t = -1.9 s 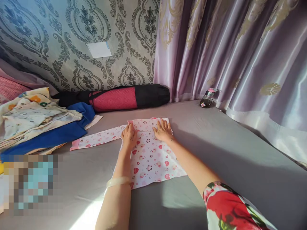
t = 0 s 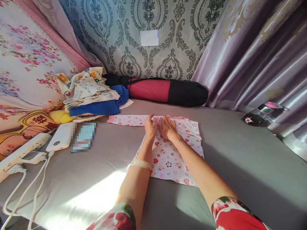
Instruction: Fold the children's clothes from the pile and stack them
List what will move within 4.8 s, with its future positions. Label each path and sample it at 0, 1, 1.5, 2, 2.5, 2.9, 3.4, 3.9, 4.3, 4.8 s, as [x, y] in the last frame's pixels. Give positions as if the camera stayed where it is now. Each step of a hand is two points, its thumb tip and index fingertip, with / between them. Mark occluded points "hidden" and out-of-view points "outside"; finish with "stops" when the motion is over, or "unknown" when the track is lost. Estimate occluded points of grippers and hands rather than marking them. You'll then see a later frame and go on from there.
left hand: [152, 122]/[154, 115] [158, 123]/[161, 118] [160, 127]/[164, 121] [166, 129]/[165, 124] [166, 129]/[166, 124] [166, 129]/[166, 124] [162, 122]/[163, 118] [147, 115]/[149, 113] [131, 116]/[131, 114] [96, 130]/[105, 123]
right hand: [159, 124]/[161, 118] [165, 121]/[166, 116] [166, 121]/[168, 116] [178, 122]/[182, 118] unknown

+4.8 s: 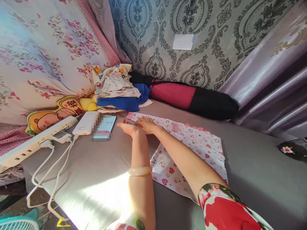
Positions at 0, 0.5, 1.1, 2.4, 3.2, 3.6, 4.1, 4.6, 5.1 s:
left hand: [117, 124]/[125, 119] [124, 117]/[135, 111] [128, 107]/[140, 104] [195, 117]/[197, 113] [211, 146]/[210, 145] [188, 135]/[193, 131] [179, 131]/[180, 127] [187, 134]/[187, 128] [189, 139]/[188, 133]
right hand: [140, 127]/[134, 124] [141, 126]/[135, 121] [169, 127]/[168, 126] [204, 132]/[201, 132] [210, 133]/[207, 136] [211, 140]/[211, 135] [215, 145]/[219, 140] [210, 141]/[209, 133] [194, 141]/[192, 134]

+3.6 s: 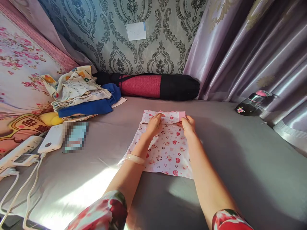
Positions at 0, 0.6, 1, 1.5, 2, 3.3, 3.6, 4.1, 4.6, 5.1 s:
left hand: [159, 121]/[164, 115] [152, 119]/[154, 116] [159, 119]/[160, 114] [163, 124]/[163, 118] [159, 121]/[157, 115] [153, 117]/[152, 113] [156, 120]/[155, 116] [146, 115]/[148, 110] [136, 116]/[137, 110] [136, 115]/[137, 111]
right hand: [180, 119]/[180, 114] [185, 122]/[188, 117] [178, 120]/[178, 113] [166, 124]/[165, 119] [172, 121]/[173, 116] [180, 120]/[184, 117] [162, 119]/[163, 113] [155, 117]/[156, 112] [149, 117]/[151, 112] [142, 118]/[144, 113]

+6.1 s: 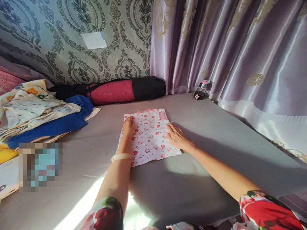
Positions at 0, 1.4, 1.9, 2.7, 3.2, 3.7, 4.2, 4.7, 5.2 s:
white and pink patterned child's shirt: [148, 136] [146, 137] [147, 140] [148, 136] [147, 129] stops
left hand: [132, 122]/[134, 117] [122, 160]/[120, 147] [111, 165]/[120, 159] [118, 140]/[117, 146] [121, 125]/[123, 125] [123, 123]/[121, 125] [123, 124]/[119, 124] [142, 125]/[142, 120] [144, 126]/[143, 121]
right hand: [167, 134]/[166, 126] [176, 145]/[172, 144] [183, 149]/[174, 149] [174, 130]/[172, 130] [166, 118]/[167, 116] [166, 117]/[167, 116] [167, 116]/[168, 116] [147, 124]/[144, 120] unknown

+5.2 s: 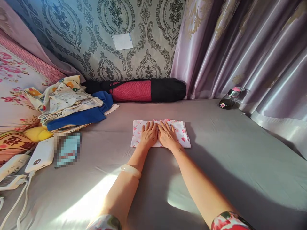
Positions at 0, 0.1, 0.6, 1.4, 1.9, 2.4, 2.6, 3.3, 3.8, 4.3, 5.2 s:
left hand: [157, 130]/[157, 124] [156, 130]/[156, 124] [151, 130]/[149, 125] [155, 132]/[151, 125] [150, 129]/[144, 124] [146, 127]/[140, 122] [146, 128]/[140, 124] [151, 128]/[146, 123] [152, 130]/[147, 124] [148, 129]/[143, 124] [141, 125]/[142, 121]

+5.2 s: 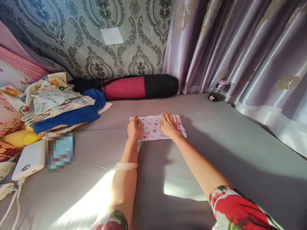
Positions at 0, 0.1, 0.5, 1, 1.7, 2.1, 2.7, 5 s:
left hand: [138, 120]/[139, 117] [134, 120]/[135, 117] [130, 120]/[131, 117] [126, 122]/[127, 118] [124, 121]/[124, 119] [120, 121]/[120, 118] [124, 119]/[125, 116] [143, 122]/[140, 120]
right hand: [160, 121]/[162, 116] [156, 122]/[158, 116] [155, 122]/[157, 116] [145, 125]/[148, 118] [137, 126]/[139, 120] [132, 125]/[132, 119] [133, 130]/[133, 123] [171, 121]/[170, 116]

